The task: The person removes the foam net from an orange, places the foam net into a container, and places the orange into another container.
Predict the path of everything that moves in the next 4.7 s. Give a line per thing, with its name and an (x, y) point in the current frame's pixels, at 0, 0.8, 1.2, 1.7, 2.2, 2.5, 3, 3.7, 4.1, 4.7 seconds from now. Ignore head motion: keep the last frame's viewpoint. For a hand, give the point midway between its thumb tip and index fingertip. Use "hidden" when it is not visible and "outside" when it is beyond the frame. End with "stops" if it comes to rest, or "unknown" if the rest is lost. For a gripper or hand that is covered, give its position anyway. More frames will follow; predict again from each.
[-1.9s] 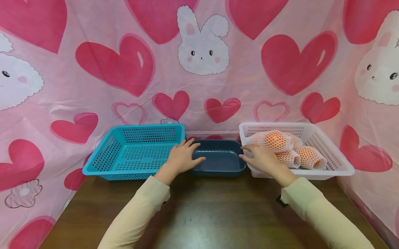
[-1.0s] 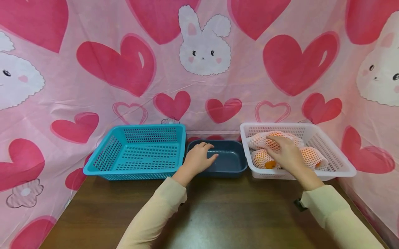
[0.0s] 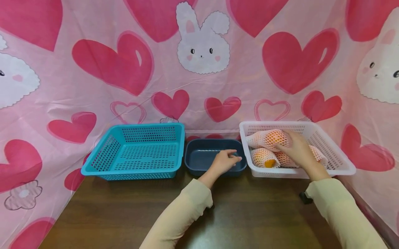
orange: (276, 140) (276, 139) (276, 140) (275, 139) (278, 139) (278, 141) (275, 143) (268, 148) (263, 151) (257, 156)
white foam net: (276, 140) (274, 139) (274, 140) (274, 139) (276, 139) (275, 141) (272, 143) (265, 147) (261, 150) (254, 156)
left hand: (240, 155) (250, 159) (251, 159) (251, 160) (250, 160) (251, 161) (250, 161) (247, 162) (245, 165) (240, 174)
right hand: (280, 138) (276, 138) (275, 138) (275, 139) (277, 139) (278, 141) (274, 143) (267, 148) (261, 150) (255, 157)

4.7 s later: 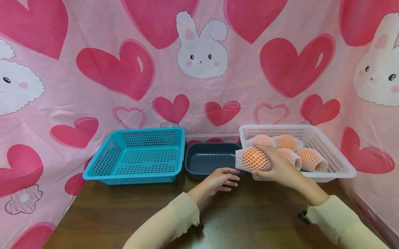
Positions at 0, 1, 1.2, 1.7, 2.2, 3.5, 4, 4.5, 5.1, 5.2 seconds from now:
orange: (256, 159) (247, 175) (243, 180) (238, 188) (235, 191) (232, 195) (229, 200) (228, 204) stops
white foam net: (253, 159) (244, 175) (241, 180) (236, 188) (234, 191) (231, 195) (229, 201) (228, 205) stops
left hand: (240, 176) (228, 184) (228, 184) (224, 186) (226, 185) (224, 189) (221, 189) (221, 190) (223, 196) (223, 196)
right hand: (255, 159) (245, 176) (242, 181) (237, 190) (235, 193) (230, 192) (225, 194) stops

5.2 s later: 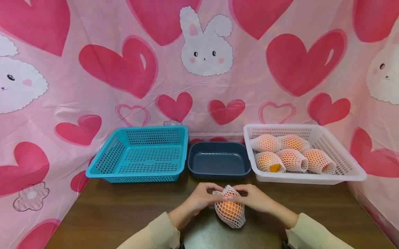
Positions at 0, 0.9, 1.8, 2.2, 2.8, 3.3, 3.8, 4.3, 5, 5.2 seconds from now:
orange: (229, 207) (227, 208) (226, 208) (226, 209) (226, 209) (227, 212) (222, 210) (221, 211) stops
white foam net: (229, 207) (227, 207) (225, 207) (226, 207) (225, 206) (226, 211) (222, 206) (221, 208) (218, 200) (218, 198)
left hand: (226, 196) (224, 192) (223, 198) (223, 196) (224, 194) (223, 204) (220, 196) (220, 207) (216, 197) (218, 196)
right hand: (229, 196) (230, 196) (228, 199) (229, 196) (226, 203) (228, 206) (222, 203) (223, 207) (221, 201) (221, 202)

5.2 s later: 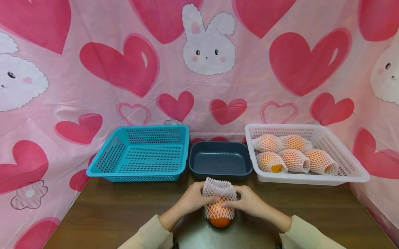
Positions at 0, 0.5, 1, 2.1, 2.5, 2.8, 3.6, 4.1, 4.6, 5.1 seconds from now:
orange: (220, 213) (219, 212) (220, 211) (220, 210) (219, 209) (219, 209) (220, 209) (220, 209) (220, 209) (217, 205)
white foam net: (219, 199) (219, 198) (219, 195) (217, 188) (219, 175) (218, 163) (213, 158) (213, 160) stops
left hand: (219, 197) (221, 200) (221, 201) (224, 202) (221, 200) (220, 204) (223, 206) (223, 205) (222, 206) (219, 202)
right hand: (223, 202) (223, 202) (223, 198) (220, 185) (222, 173) (223, 164) (222, 151) (217, 157) (216, 167) (217, 165)

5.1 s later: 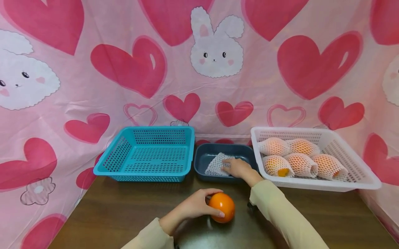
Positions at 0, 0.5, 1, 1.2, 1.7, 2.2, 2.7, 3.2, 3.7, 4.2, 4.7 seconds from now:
orange: (221, 207) (213, 202) (205, 181) (199, 174) (182, 162) (164, 153) (152, 152) (139, 154) (131, 159) (128, 163) (126, 165)
left hand: (224, 205) (216, 198) (206, 177) (200, 169) (180, 158) (161, 148) (150, 148) (138, 150) (129, 156) (125, 163) (124, 166)
right hand: (222, 167) (226, 164) (224, 157) (220, 157) (207, 158) (194, 160) (189, 161) stops

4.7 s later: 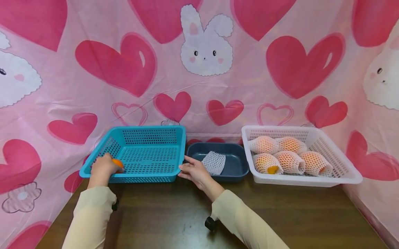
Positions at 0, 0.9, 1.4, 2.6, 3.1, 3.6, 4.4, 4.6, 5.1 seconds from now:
left hand: (113, 167) (112, 166) (114, 156) (144, 145) (161, 149) (181, 150) (209, 157) (215, 157) (229, 159)
right hand: (181, 162) (181, 162) (181, 163) (208, 161) (229, 161) (247, 158) (273, 147) (278, 148) (284, 152)

